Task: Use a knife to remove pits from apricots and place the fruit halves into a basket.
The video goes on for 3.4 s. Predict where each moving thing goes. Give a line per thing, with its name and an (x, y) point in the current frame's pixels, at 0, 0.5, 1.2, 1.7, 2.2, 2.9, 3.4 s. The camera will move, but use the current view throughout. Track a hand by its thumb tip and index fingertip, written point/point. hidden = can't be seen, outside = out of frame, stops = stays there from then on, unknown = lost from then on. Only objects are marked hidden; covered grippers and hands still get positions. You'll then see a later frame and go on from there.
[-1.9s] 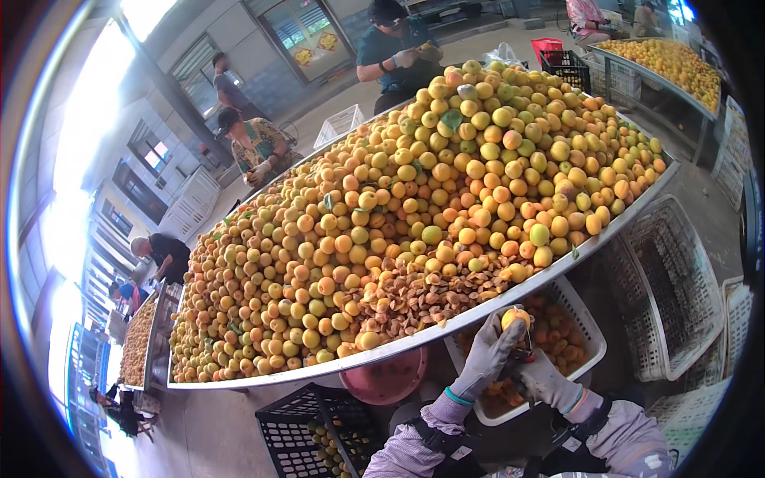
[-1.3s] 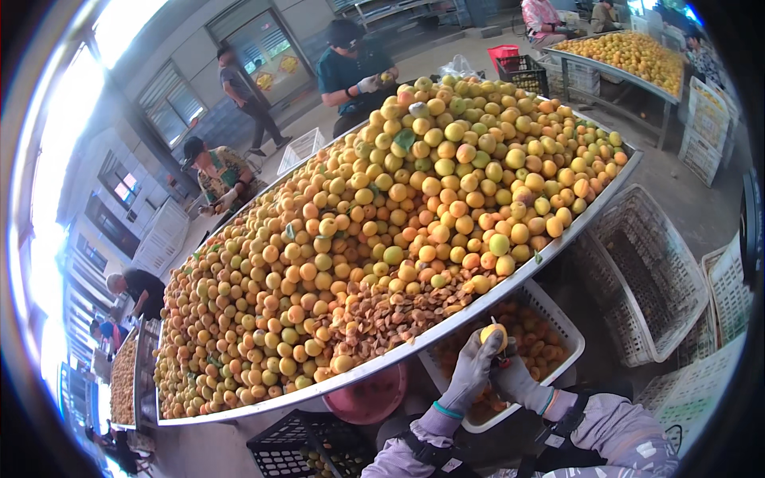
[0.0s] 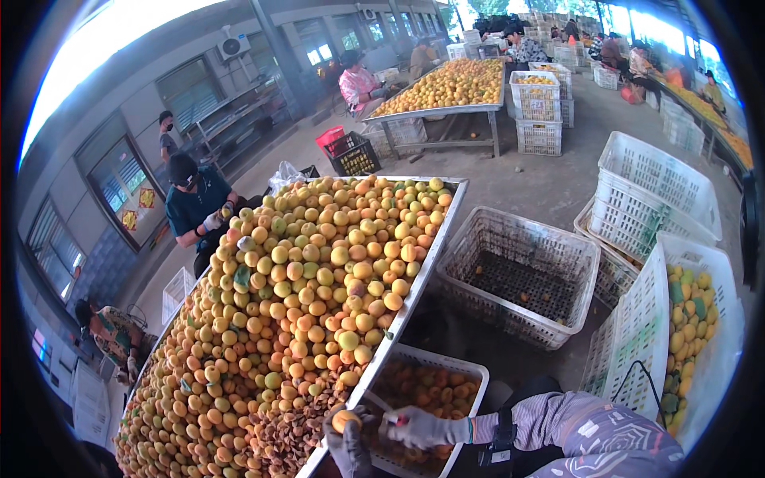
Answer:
curved knife with red handle: (392, 415) (392, 388) (395, 388) (395, 383) (392, 395) (409, 379) (398, 387)
yellow-orange apricot: (345, 422) (389, 419) (388, 416) (390, 408) (378, 422) (366, 419) (342, 428)
left hand: (344, 416)/(355, 417) (399, 420)/(373, 402) (400, 412)/(379, 409) (388, 404)/(384, 406) (365, 418)/(378, 409) (335, 418)/(369, 407) (313, 424)/(350, 411)
right hand: (384, 427)/(381, 431) (379, 399)/(376, 405) (386, 403)/(374, 403) (380, 392)/(387, 399) (378, 402)/(382, 405) (392, 388)/(394, 396) (385, 400)/(383, 405)

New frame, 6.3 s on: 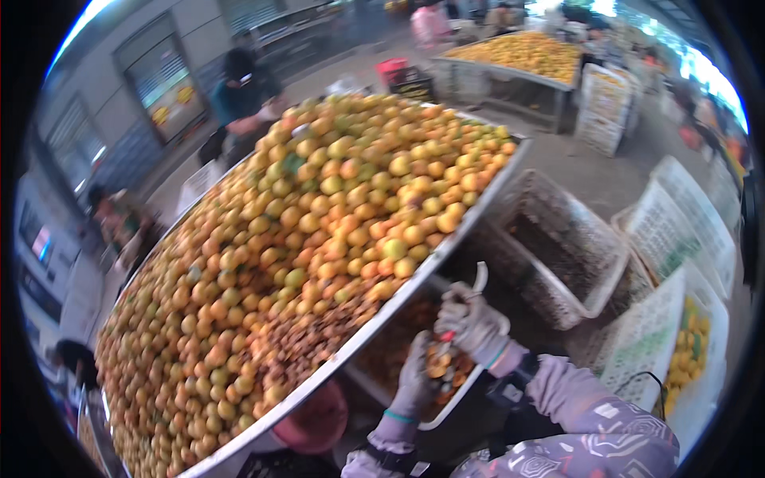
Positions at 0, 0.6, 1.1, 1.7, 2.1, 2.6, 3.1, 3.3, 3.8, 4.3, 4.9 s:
curved knife with red handle: (464, 308) (450, 316) (457, 293) (467, 288) (466, 291) (461, 293) (463, 296) (460, 302) (456, 303) (457, 302) (477, 283)
small orange apricot: hidden hidden hidden (280, 317) (247, 317) (244, 323) hidden hidden hidden hidden hidden
pale yellow apricot: hidden hidden hidden hidden hidden hidden hidden hidden (208, 267) (344, 320) (432, 358)
left hand: (416, 346)/(438, 349) (420, 349)/(438, 354) (424, 339)/(436, 335) (300, 312)/(290, 302) (263, 316)/(254, 309) (259, 318)/(254, 313) (286, 310)/(273, 295) (236, 292)/(217, 275) (233, 275)/(219, 261) (354, 331)/(340, 300) (443, 367)/(433, 342)
right hand: (457, 285)/(452, 300) (444, 290)/(440, 308) (452, 265)/(442, 281) (462, 260)/(452, 274) (458, 264)/(449, 279) (453, 267)/(442, 284) (453, 272)/(444, 287) (450, 281)/(442, 297) (446, 288)/(433, 304) (448, 282)/(434, 302) (445, 311)/(443, 291)

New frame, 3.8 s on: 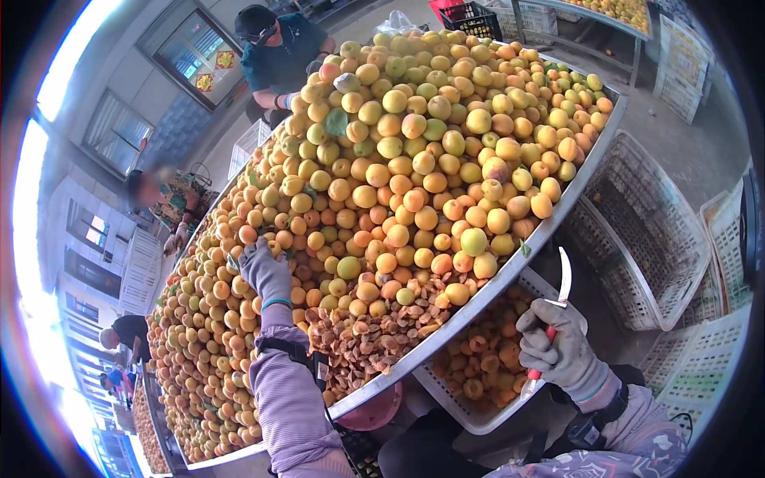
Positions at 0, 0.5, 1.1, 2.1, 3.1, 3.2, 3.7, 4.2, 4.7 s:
curved knife with red handle: (552, 327) (555, 333) (589, 326) (553, 320) (521, 347) (518, 355) (490, 379) (484, 375) (465, 376)
pale yellow apricot: (251, 250) (409, 339) (508, 383) (482, 375) (460, 370) (459, 369) (451, 371) (462, 375) (455, 374)
left hand: (281, 255)/(264, 241) (421, 354)/(406, 312) (517, 397)/(512, 361) (495, 388)/(481, 350) (469, 382)/(453, 347) (467, 383)/(450, 346) (461, 385)/(445, 346) (465, 393)/(459, 348) (457, 381)/(458, 352)
right hand: (543, 302)/(524, 326) (549, 304)/(527, 331) (541, 355)/(545, 336) (532, 321)/(515, 350) (499, 386)/(499, 386) (498, 389)/(498, 389) (478, 402)/(485, 401) (474, 389)/(477, 385) (462, 388)/(461, 387)

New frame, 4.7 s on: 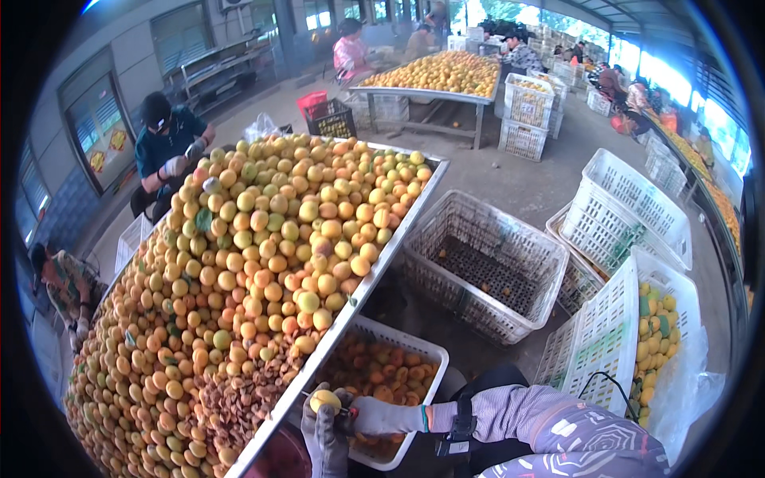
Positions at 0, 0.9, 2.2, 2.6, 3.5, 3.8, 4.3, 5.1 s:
curved knife with red handle: (341, 410) (340, 405) (340, 404) (342, 405) (350, 404) (351, 412) (353, 411) (384, 388)
pale yellow apricot: (324, 403) (327, 397) (331, 396) (337, 396) (339, 395) (325, 396) (329, 398) (314, 387)
left hand: (325, 405)/(323, 387) (337, 397)/(335, 390) (332, 393)/(341, 392) (335, 393)/(345, 394) (337, 394)/(345, 386) (311, 394)/(335, 386) (317, 394)/(337, 388) (316, 385)/(316, 376)
right hand: (341, 420)/(342, 421) (349, 404)/(335, 402) (342, 415)/(339, 416) (340, 417)/(337, 424) (354, 431)/(352, 432) (350, 432)/(355, 438) (352, 433)/(355, 435) (367, 399)/(369, 404)

